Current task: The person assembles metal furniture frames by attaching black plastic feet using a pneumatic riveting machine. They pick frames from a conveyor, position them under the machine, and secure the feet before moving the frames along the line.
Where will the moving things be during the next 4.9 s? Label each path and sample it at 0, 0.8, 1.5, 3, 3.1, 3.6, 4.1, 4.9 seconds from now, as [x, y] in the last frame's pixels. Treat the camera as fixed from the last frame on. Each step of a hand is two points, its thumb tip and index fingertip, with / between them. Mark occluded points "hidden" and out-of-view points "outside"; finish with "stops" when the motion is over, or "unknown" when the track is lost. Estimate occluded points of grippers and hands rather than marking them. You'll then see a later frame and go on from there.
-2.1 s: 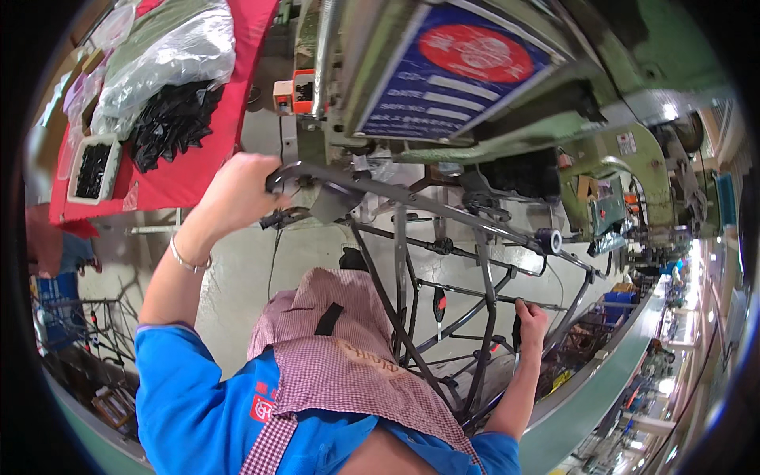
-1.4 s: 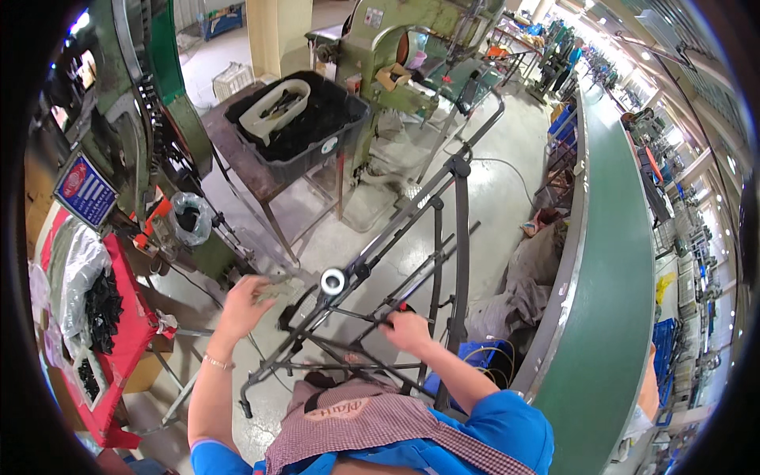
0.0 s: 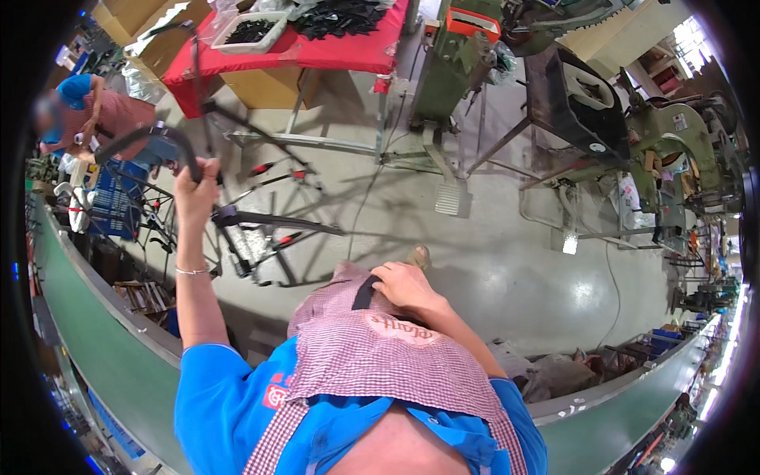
black tubular metal frame: [232, 202] [269, 133] [283, 52] stops
triangular black plastic piece: hidden hidden hidden [410, 72] [422, 69] [478, 53] [484, 64] hidden
left hand: [208, 163]/[207, 173] [291, 152]/[284, 150] [315, 52]/[313, 50] [405, 69]/[405, 70] [416, 66]/[416, 67] [470, 47]/[471, 52] [478, 53]/[476, 60] [573, 117]/[572, 116]
right hand: [375, 286]/[375, 275] [505, 78]/[505, 74] [504, 73]/[505, 67] [505, 57]/[504, 59] [506, 57]/[506, 59] [508, 58]/[507, 60] [519, 72]/[518, 74] [602, 216]/[601, 216]

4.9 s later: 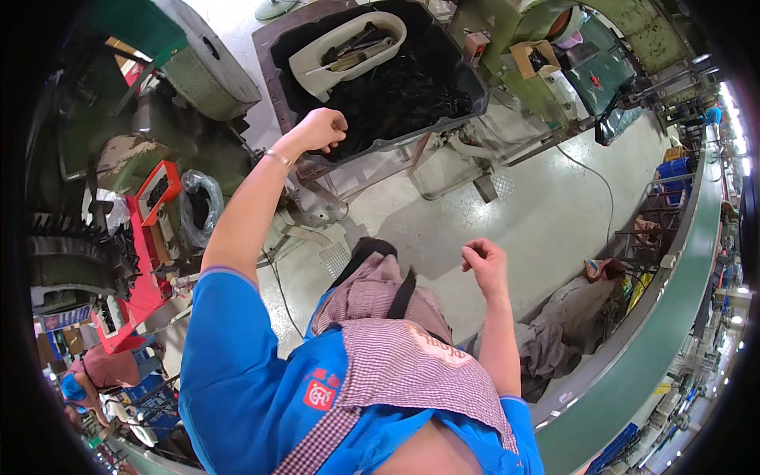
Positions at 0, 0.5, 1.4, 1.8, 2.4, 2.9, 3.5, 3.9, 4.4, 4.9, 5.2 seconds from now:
small black plastic part: hidden hidden [539, 161] [582, 146] [588, 152] [595, 157] [578, 117] hidden hidden hidden hidden
long black flexible strip: hidden hidden [637, 117] [631, 116] [688, 121] [645, 168] [615, 151] [594, 139] [600, 149] [571, 139] [583, 147]
left hand: [341, 137]/[343, 131] [341, 146]/[338, 138] [539, 166]/[540, 158] [584, 154]/[583, 147] [598, 137]/[598, 139] [594, 154]/[591, 150] [576, 110]/[575, 110] [567, 111]/[566, 109] [573, 119]/[569, 113] [551, 143]/[544, 131] [563, 145]/[556, 138]
right hand: [465, 249]/[465, 249] [576, 177]/[573, 180] [594, 121]/[594, 128] [600, 140]/[596, 121] [694, 136]/[695, 129] [634, 159]/[634, 148] [608, 141]/[603, 126] [591, 121]/[587, 113] [590, 114]/[583, 105] [549, 29]/[543, 17] [528, 19]/[520, 16]

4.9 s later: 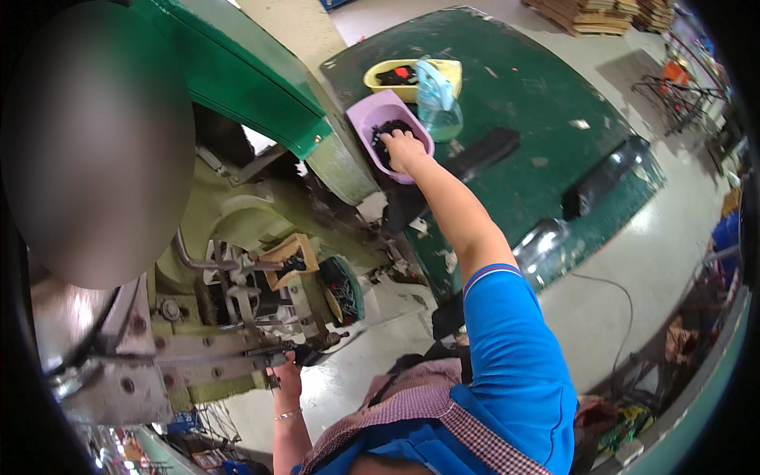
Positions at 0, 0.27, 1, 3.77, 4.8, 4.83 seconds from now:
long black flexible strip: [311, 353] [335, 360] [321, 351] [333, 353] stops
left hand: [290, 353]/[281, 343] [292, 360]/[283, 353] [297, 358]/[286, 350] [332, 381]/[335, 377] [370, 360]/[369, 357] [372, 359]/[372, 355]
right hand: [394, 157]/[385, 139] [378, 148]/[374, 146] [387, 129]/[387, 122] unknown

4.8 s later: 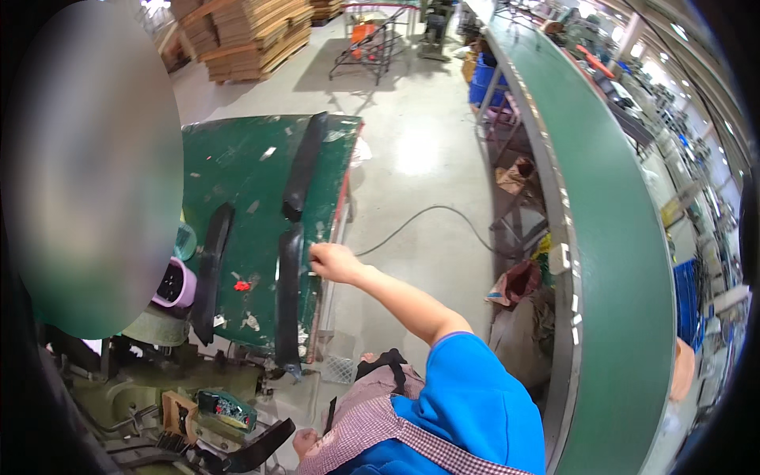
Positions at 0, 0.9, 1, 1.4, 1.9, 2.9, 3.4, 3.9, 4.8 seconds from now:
left hand: [313, 432]/[311, 431] [332, 439]/[330, 439] [329, 437]/[329, 436] [346, 431]/[345, 429] [347, 435]/[347, 431] outside outside outside outside
right hand: [316, 262]/[316, 258] [559, 355]/[565, 353] [558, 355]/[564, 353] [558, 354]/[564, 352] [557, 351]/[564, 349] [543, 400]/[549, 397] stops

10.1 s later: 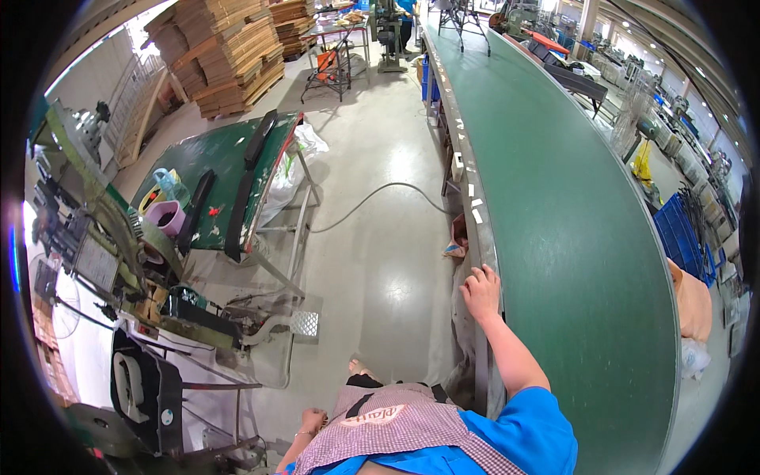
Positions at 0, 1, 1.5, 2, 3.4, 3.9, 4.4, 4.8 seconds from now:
black tubular metal frame: [463, 21] [463, 21] [463, 21] [463, 21] [468, 24] [486, 46] [487, 51] [526, 47]
left hand: [328, 414]/[328, 416] [335, 249]/[334, 252] [366, 186]/[365, 189] [372, 144]/[372, 146] [449, 68]/[444, 63] [454, 40]/[446, 35] [519, 31]/[518, 32] [573, 42]/[567, 47]
right hand: [465, 288]/[470, 282] [516, 245]/[516, 248] [505, 146]/[508, 145] [478, 107]/[480, 108] [478, 49]/[476, 53] [500, 84]/[497, 87] [483, 118]/[479, 126] outside

